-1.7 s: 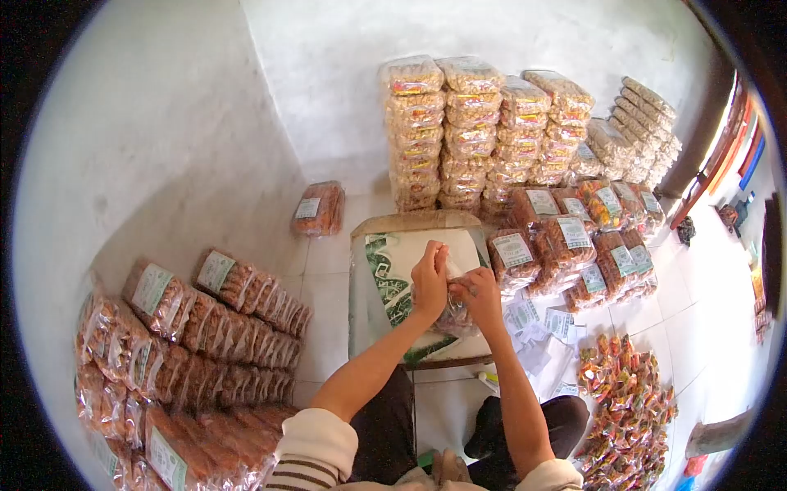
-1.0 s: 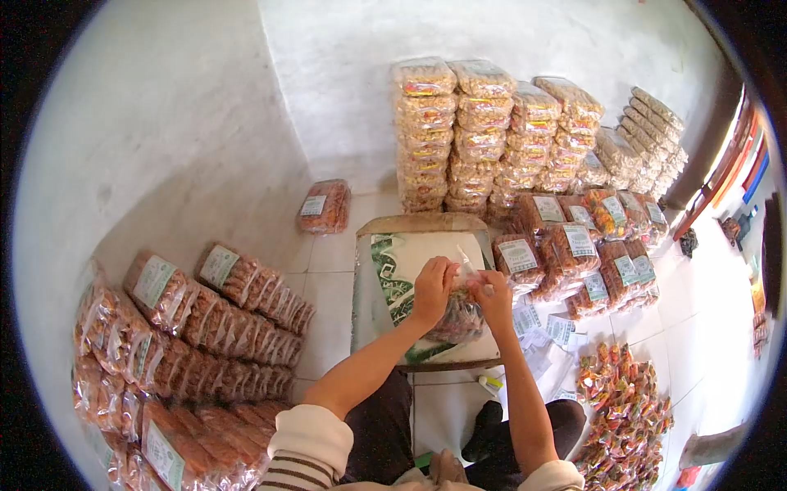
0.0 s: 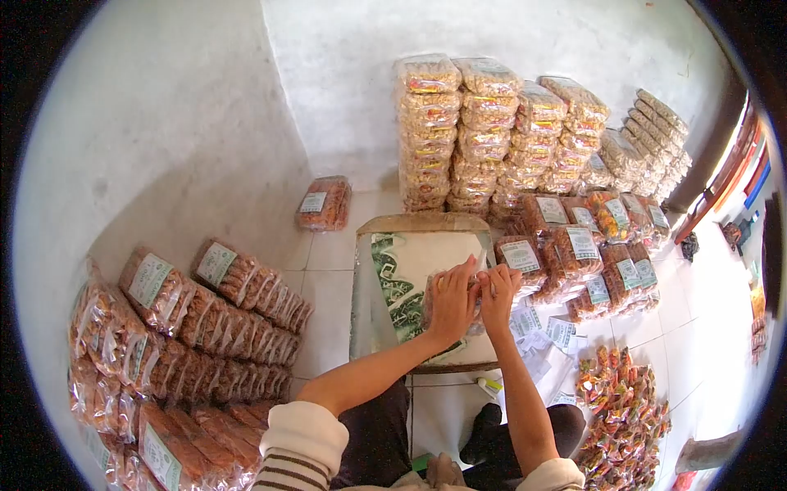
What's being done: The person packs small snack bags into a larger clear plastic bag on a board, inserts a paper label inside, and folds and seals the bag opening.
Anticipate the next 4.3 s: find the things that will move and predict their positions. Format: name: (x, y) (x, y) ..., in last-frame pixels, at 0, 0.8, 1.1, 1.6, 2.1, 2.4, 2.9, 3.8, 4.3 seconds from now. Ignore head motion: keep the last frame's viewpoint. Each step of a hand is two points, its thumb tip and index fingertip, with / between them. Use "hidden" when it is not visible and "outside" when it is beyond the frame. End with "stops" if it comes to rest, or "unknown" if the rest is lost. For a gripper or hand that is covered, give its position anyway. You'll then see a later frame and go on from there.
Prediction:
clear plastic bag of colorful snack packets: (457, 306) (458, 303) (460, 309) (462, 303) (456, 298) (457, 299) (470, 296) stops
left hand: (475, 285)/(472, 259) (473, 277)/(467, 274) (470, 275)/(464, 272) (473, 274)/(467, 268) (466, 268)/(460, 263) (466, 272)/(455, 261) (466, 277)/(454, 265) (471, 283)/(470, 275) (474, 286)/(474, 278)
right hand: (480, 275)/(484, 279) (484, 266)/(487, 261) (480, 281)/(487, 268) (487, 275)/(487, 273) (471, 259)/(472, 259) (472, 257)/(472, 260) (472, 254)/(478, 264) (478, 276)/(484, 270) (487, 294)/(486, 282)

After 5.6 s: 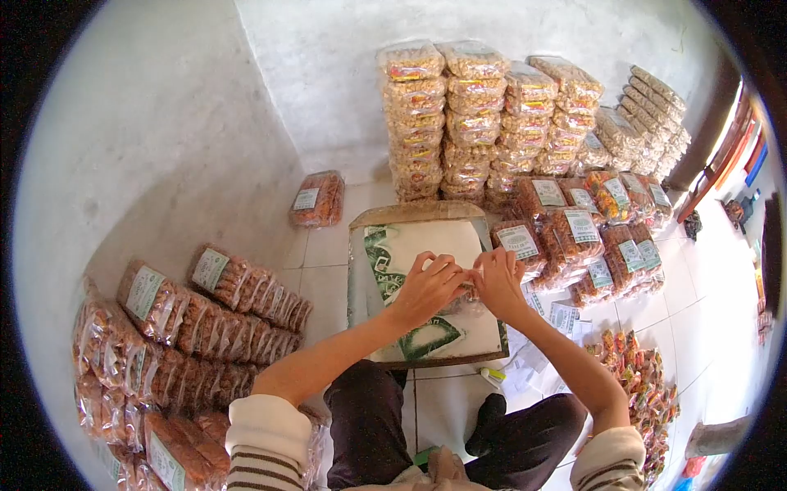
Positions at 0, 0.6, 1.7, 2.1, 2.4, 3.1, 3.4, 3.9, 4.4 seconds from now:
clear plastic bag of colorful snack packets: (461, 295) (464, 298) (467, 295) (463, 296) (463, 298) (464, 291) (458, 291) (456, 287) (461, 334)
left hand: (460, 293)/(467, 276) (461, 287)/(465, 271) (462, 284)/(466, 272) (463, 280)/(464, 272) (461, 279)/(461, 272) (462, 276)/(461, 266) (463, 275)/(457, 268) (456, 276)/(449, 270) (461, 346)/(459, 333)
right hand: (476, 272)/(479, 263) (480, 289)/(476, 273) (480, 273)/(482, 264) (475, 280)/(480, 266) (479, 283)/(479, 276) (475, 271)/(475, 266) (467, 278)/(469, 265) (470, 271)/(471, 261) (476, 342)/(468, 333)

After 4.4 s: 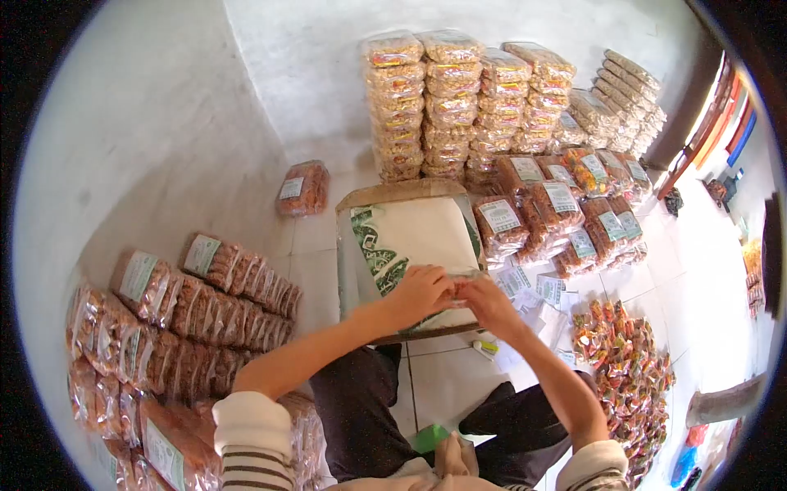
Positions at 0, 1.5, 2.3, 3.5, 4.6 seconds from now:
clear plastic bag of colorful snack packets: (453, 292) (453, 277) stops
yellow-green stapler: (484, 349) (484, 349) (499, 349) (468, 330) (466, 334)
left hand: (454, 303)/(450, 290) (456, 322)/(453, 324) stops
right hand: (468, 301)/(459, 291) (485, 355)/(491, 338) (492, 346)/(509, 345) (470, 311)/(463, 320) (466, 315)/(461, 324)

